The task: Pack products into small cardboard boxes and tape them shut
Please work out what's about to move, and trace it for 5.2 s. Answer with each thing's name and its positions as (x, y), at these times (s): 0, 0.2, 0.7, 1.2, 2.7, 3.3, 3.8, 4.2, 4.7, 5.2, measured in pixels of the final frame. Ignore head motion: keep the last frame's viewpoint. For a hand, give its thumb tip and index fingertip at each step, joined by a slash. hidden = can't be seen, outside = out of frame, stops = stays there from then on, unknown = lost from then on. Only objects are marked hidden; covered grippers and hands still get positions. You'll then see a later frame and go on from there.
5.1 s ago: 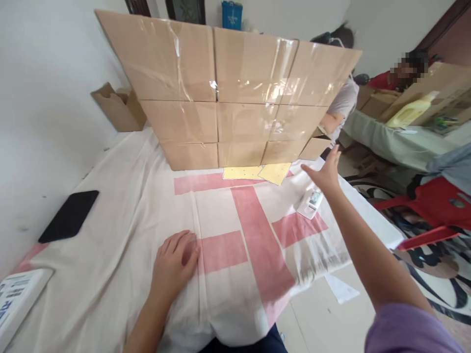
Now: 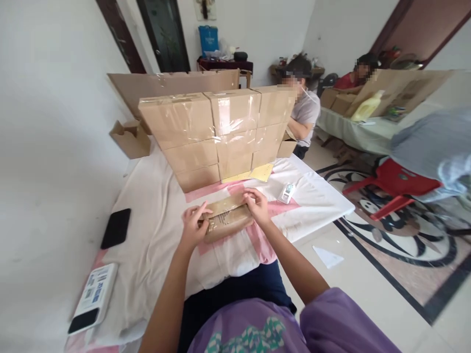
white tape dispenser: (288, 192) (288, 192) (288, 194) (288, 189) (292, 202) stops
strip of clear tape: hidden hidden hidden hidden (309, 215) (329, 217) (307, 234) (290, 266) (254, 281) (225, 266)
left hand: (209, 218)/(206, 200) (222, 225)/(223, 213) (290, 202)/(283, 187) (287, 200)/(281, 190) (290, 207)/(295, 196) (291, 207)/(298, 191) (289, 224)/(290, 219) (286, 246)/(279, 236) (232, 258)/(228, 248) (189, 261)/(190, 252)
right hand: (248, 191)/(247, 186) (295, 192)/(289, 192) (287, 184)/(287, 186) (283, 204)/(287, 211) (313, 218)/(321, 224) (343, 227)/(344, 233) (326, 237)/(326, 246) (294, 279)/(300, 287) (272, 300)/(277, 312) (252, 282)/(253, 285)

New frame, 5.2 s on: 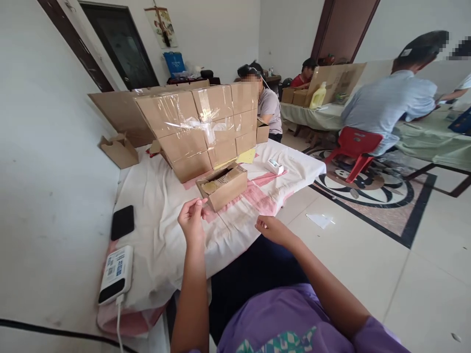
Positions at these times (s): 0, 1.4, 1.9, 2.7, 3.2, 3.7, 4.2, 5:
strip of clear tape: (231, 212) (219, 209) stops
left hand: (201, 200)/(200, 202) (215, 209)/(219, 212) (218, 211)/(220, 213) (217, 212)/(221, 214) (219, 211)/(222, 215) (219, 212)/(223, 216) (219, 212)/(222, 214) (214, 208)/(216, 212)
right hand: (256, 226)/(258, 229) (232, 172)/(229, 168) (234, 172)/(234, 170) (235, 172)/(235, 174) (238, 169)/(236, 172) (233, 165)/(232, 167) (231, 171)/(229, 163) (229, 169)/(230, 165)

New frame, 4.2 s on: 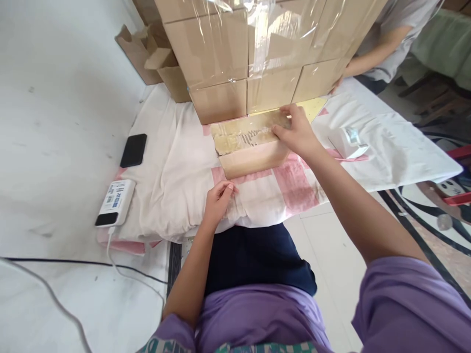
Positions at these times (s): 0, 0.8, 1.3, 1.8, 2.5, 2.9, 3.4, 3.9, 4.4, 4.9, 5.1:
strip of clear tape: (235, 186) (231, 184) (239, 70) (220, 92) (225, 109) (209, 108) (213, 115) (228, 134) (227, 139) (227, 145) (228, 143)
left hand: (232, 185)/(236, 189) (225, 179)/(228, 184) (226, 66)/(226, 67) (36, 97)/(106, 84) (207, 76)/(194, 62) (187, 72)/(186, 63) (202, 83)/(201, 52) (223, 116)/(229, 103) (224, 119)/(225, 110) (219, 126)/(219, 117) (221, 106)/(220, 113)
right hand: (272, 128)/(275, 112) (270, 124)/(275, 116) (253, 66)/(251, 80) (213, 95)/(235, 106) (232, 148)/(250, 159) (231, 137)/(236, 136) (221, 140)/(233, 157) (229, 151)/(238, 172) (229, 156)/(237, 172) (231, 160)/(240, 177) (230, 170)/(240, 184)

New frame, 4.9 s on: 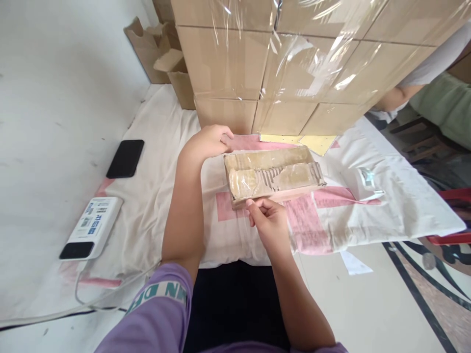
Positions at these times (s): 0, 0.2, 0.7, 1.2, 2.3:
small brown cardboard box: (272, 175) (272, 175) (274, 175) (267, 183) (261, 193)
left hand: (233, 151)/(234, 140) (242, 135)/(238, 141) (251, 179)/(251, 160) (251, 203)/(250, 171) (242, 162)/(246, 157)
right hand: (247, 200)/(255, 221) (240, 204)/(250, 221) (324, 199)/(319, 213) (285, 204)/(310, 176) (277, 223)/(294, 182)

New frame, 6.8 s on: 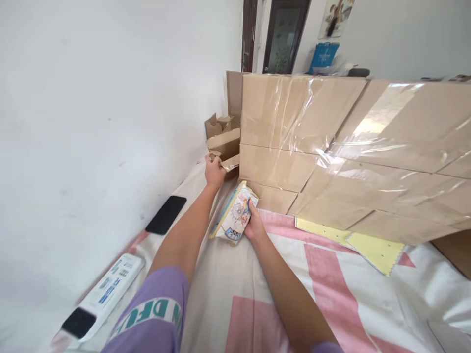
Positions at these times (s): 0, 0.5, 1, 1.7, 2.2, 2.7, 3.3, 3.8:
small brown cardboard box: (227, 152) (217, 244) (277, 316) (286, 312) (275, 311) (272, 290) (267, 302) (267, 302)
cartoon-printed pencil pouch: (234, 214) (350, 229) hidden hidden (285, 300) (285, 300) hidden hidden
left hand: (220, 171)/(222, 166) (173, 260)/(183, 250) (235, 286)/(234, 276) (235, 295)/(235, 287) (208, 319)/(214, 303) (229, 270)/(237, 229) (223, 276)/(231, 250) (227, 266)/(229, 265)
right hand: (245, 200)/(239, 201) (380, 212)/(356, 169) unknown

